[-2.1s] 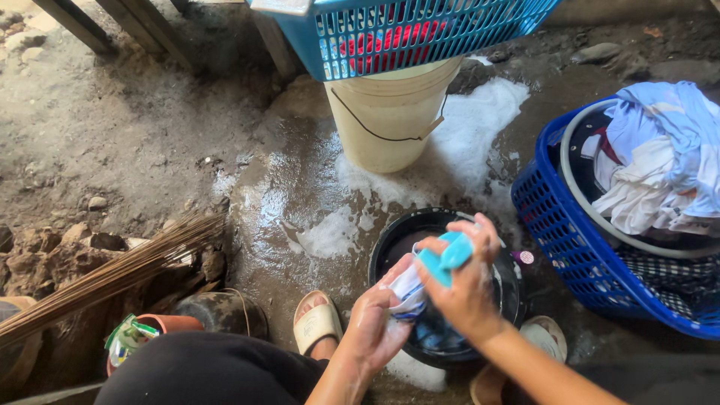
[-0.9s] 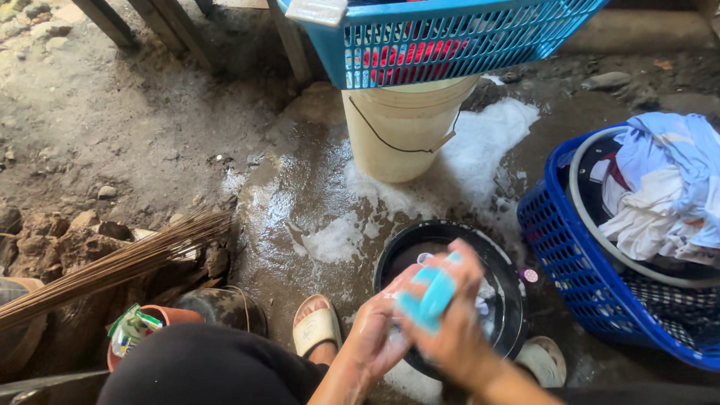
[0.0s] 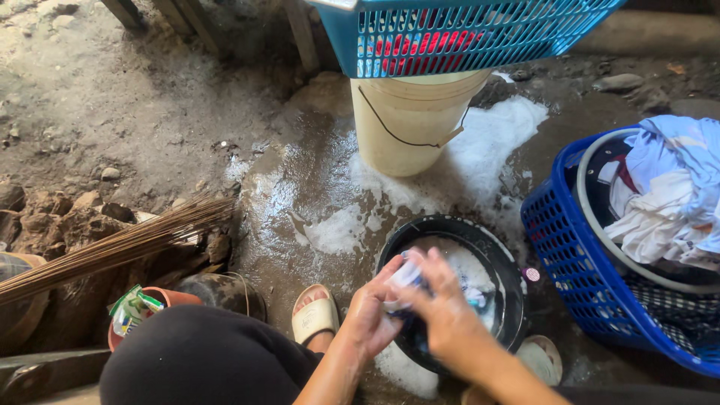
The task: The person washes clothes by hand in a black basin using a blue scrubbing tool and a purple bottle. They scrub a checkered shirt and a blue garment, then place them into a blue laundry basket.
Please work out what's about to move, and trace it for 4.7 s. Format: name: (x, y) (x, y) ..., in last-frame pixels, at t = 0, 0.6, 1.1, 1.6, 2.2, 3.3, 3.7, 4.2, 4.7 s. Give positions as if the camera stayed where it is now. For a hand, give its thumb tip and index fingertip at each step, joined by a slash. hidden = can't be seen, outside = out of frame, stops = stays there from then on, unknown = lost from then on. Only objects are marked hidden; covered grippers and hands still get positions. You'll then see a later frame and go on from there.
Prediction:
blue garment with white waistband: (405, 283) (420, 289) (415, 288) (413, 296) (413, 276) (420, 302) (420, 307) (422, 297) (405, 281)
purple bottle: (529, 276) (529, 276) (519, 273) (495, 237) (494, 235) (462, 238) (466, 253) (495, 240) (480, 263)
left hand: (395, 298)/(403, 254) (401, 309)/(422, 258) (399, 304)/(414, 266) (399, 313)/(418, 274) (396, 294)/(418, 256) (412, 312)/(432, 261) (414, 315)/(431, 258) (406, 310)/(425, 257) (392, 296)/(406, 249)
right hand: (441, 302)/(407, 275) (522, 274)/(527, 245) (522, 266)/(524, 260) (524, 265)/(529, 243) (479, 246)/(505, 236) (464, 233)/(445, 222) (465, 242)/(447, 234) (493, 236)/(479, 220) (486, 258)/(464, 240)

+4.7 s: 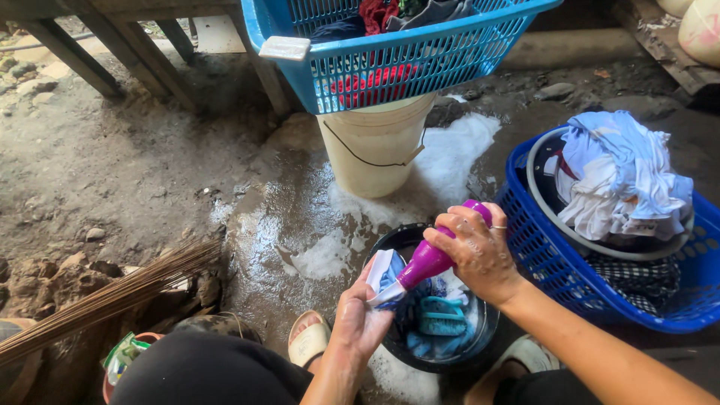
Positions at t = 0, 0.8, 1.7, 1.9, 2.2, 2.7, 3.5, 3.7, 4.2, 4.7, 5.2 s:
light blue scrub brush: (441, 317) (441, 317) (441, 317) (441, 317) (441, 317) (441, 317) (441, 317) (441, 317) (441, 317) (443, 324) (393, 283)
blue garment with white waistband: (387, 281) (391, 283) (393, 283) (397, 281) (396, 281) (413, 285) (411, 293) (426, 289) (403, 304) (399, 300) (386, 313)
purple bottle: (441, 250) (433, 253) (519, 249) (516, 286) (513, 290) (521, 292) stops
left hand: (376, 294)/(385, 253) (384, 300)/(392, 253) (381, 299)/(383, 259) (384, 296)/(388, 258) (382, 300)/(385, 260) (387, 305)/(406, 272) (362, 304)/(393, 263) (358, 311)/(386, 266) (383, 321)/(396, 288) (374, 313)/(389, 282) (380, 296)/(392, 275)
right hand: (451, 248)/(428, 234) (437, 248)/(421, 237) (495, 255)/(525, 239) (495, 284)/(518, 280) (513, 309)/(518, 308) (449, 273)/(437, 274) (450, 290)/(443, 278) (470, 285)/(476, 270) (425, 271)/(427, 268) (446, 329)/(436, 290) (388, 314)/(401, 276)

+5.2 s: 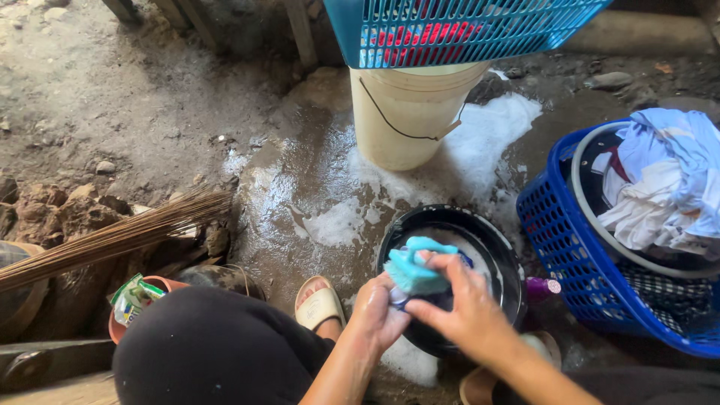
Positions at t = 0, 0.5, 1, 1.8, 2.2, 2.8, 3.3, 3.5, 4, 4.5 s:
light blue scrub brush: (419, 266) (486, 248) (453, 279) (464, 264) (475, 256) (439, 288) (456, 271) (440, 289) (439, 302) (449, 278)
blue garment with white waistband: (405, 295) (423, 280) (412, 278) (422, 297) (429, 292) (436, 256) (415, 302) (438, 255) (434, 265) (424, 290)
left hand: (402, 276)/(417, 256) (409, 285)/(424, 250) (413, 282)/(428, 247) (422, 278)/(442, 255) (419, 285)/(444, 255) (414, 277)/(430, 251) (419, 285)/(439, 253) (420, 277)/(439, 254) (406, 282)/(417, 251) (415, 290)/(435, 271)
right hand: (416, 299)/(433, 260) (446, 258)/(454, 234) (422, 292)/(426, 268) (428, 276)/(433, 254) (449, 255)/(452, 239) (417, 294)/(418, 266) (426, 280)/(431, 254) (417, 298)/(417, 278) (408, 311)/(412, 284) (450, 314)/(425, 286)

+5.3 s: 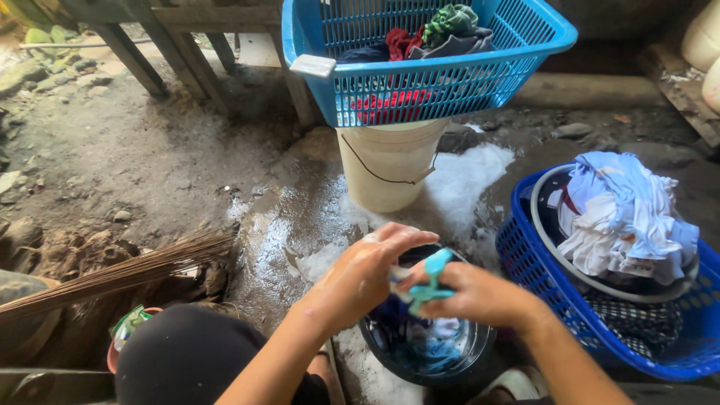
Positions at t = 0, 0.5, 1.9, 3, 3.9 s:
light blue scrub brush: (431, 280) (474, 253) (445, 244) (411, 253) hidden
blue garment with white waistband: (396, 292) (405, 273) (386, 289) (379, 288) (386, 308)
left hand: (395, 274)/(432, 238) (352, 264)/(369, 242) (378, 282)/(393, 264) (375, 277)/(390, 268) (359, 302)/(372, 296)
right hand: (424, 317)/(403, 295) (451, 275)/(466, 271) (408, 251)/(412, 242) (371, 279)/(372, 261) (414, 298)/(420, 285)

